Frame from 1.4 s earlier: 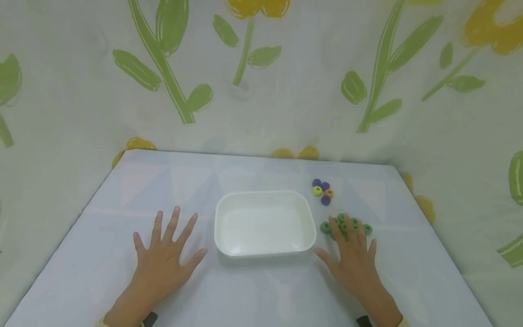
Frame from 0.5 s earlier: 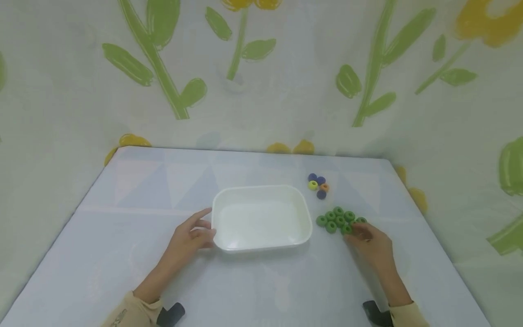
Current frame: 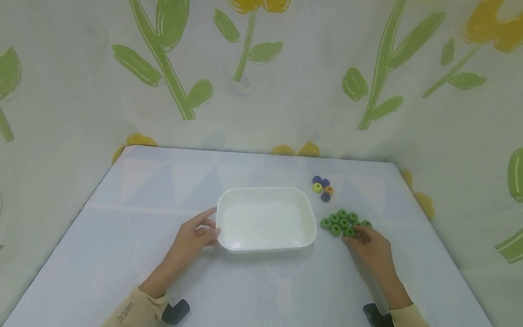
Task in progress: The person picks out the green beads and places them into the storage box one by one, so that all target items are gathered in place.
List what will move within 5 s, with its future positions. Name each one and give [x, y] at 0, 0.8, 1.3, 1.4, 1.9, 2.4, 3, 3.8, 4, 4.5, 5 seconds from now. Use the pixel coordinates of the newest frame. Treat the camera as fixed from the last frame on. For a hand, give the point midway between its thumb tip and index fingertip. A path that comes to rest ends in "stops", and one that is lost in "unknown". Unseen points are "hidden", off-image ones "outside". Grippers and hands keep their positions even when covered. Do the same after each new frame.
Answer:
green bead: [350, 233] [323, 216] [274, 216] [270, 217] [256, 232] [237, 238] [231, 240] stops
right hand: [349, 235] [321, 218] [272, 218] [268, 220] [253, 235] [233, 241] [228, 241] [279, 217] [309, 215] [355, 224] [371, 227]

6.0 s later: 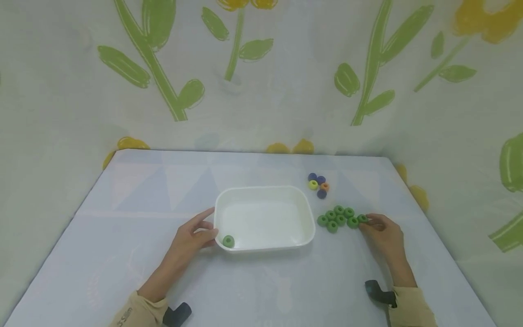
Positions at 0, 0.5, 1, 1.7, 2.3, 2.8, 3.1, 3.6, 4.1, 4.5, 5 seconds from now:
green bead: [363, 220] [362, 220] [364, 218] [347, 206] [297, 206] [267, 231] [261, 235] [249, 238] [241, 241] stops
right hand: [364, 222] [363, 222] [366, 219] [348, 208] [297, 209] [267, 233] [261, 238] [248, 242] [239, 243] [237, 243] [249, 229]

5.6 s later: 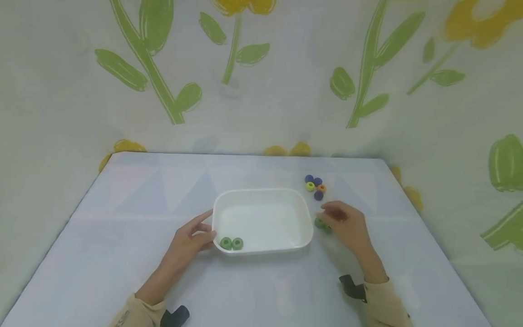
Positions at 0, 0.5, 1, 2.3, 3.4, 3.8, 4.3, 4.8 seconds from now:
green bead: [347, 223] [347, 223] [347, 223] [349, 219] [266, 220] [252, 231] [235, 232] [228, 233]
right hand: [319, 212] [342, 220] [350, 222] [350, 221] [265, 223] [251, 233] [239, 230] [235, 231]

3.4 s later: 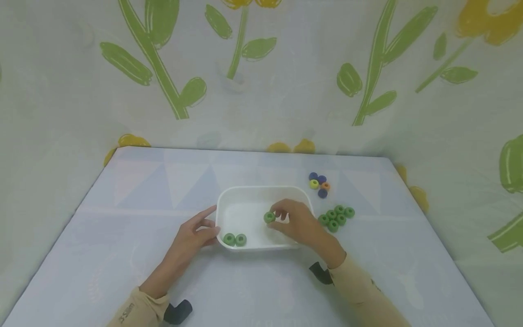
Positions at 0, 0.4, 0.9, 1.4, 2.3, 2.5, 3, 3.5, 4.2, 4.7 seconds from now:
green bead: [270, 217] [255, 229] [239, 229] [231, 229] stops
right hand: [269, 221] [254, 230] [242, 227] [238, 228] [252, 217] [267, 209] [321, 201] [348, 208] [353, 214] [351, 212]

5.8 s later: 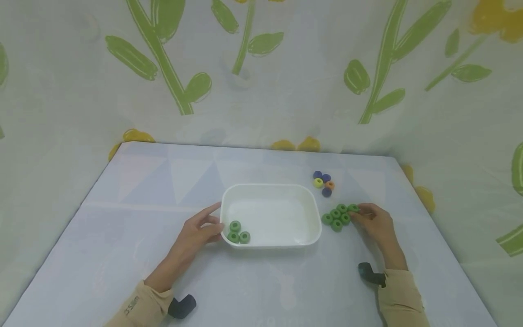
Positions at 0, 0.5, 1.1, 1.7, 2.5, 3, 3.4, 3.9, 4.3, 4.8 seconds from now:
green bead: [353, 209] [347, 199] [301, 199] [266, 214] [254, 220] [243, 218] [237, 216] stops
right hand: [354, 211] [347, 201] [300, 203] [265, 218] [253, 220] [247, 220] [240, 220] [238, 220] [242, 216] [280, 201]

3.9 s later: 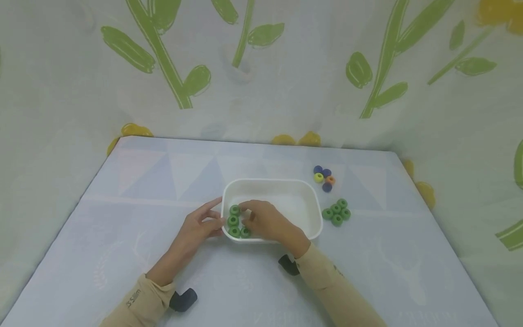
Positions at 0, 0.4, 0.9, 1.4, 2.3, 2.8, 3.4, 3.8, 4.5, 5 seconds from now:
green bead: [346, 213] [346, 213] [346, 213] [346, 213] [346, 213] [347, 213] [346, 213] [346, 213] [344, 205] [315, 200]
right hand: [238, 216] [242, 212] [281, 197] [324, 199] [349, 212] [348, 213] [347, 214] [346, 214] [344, 206] [315, 202]

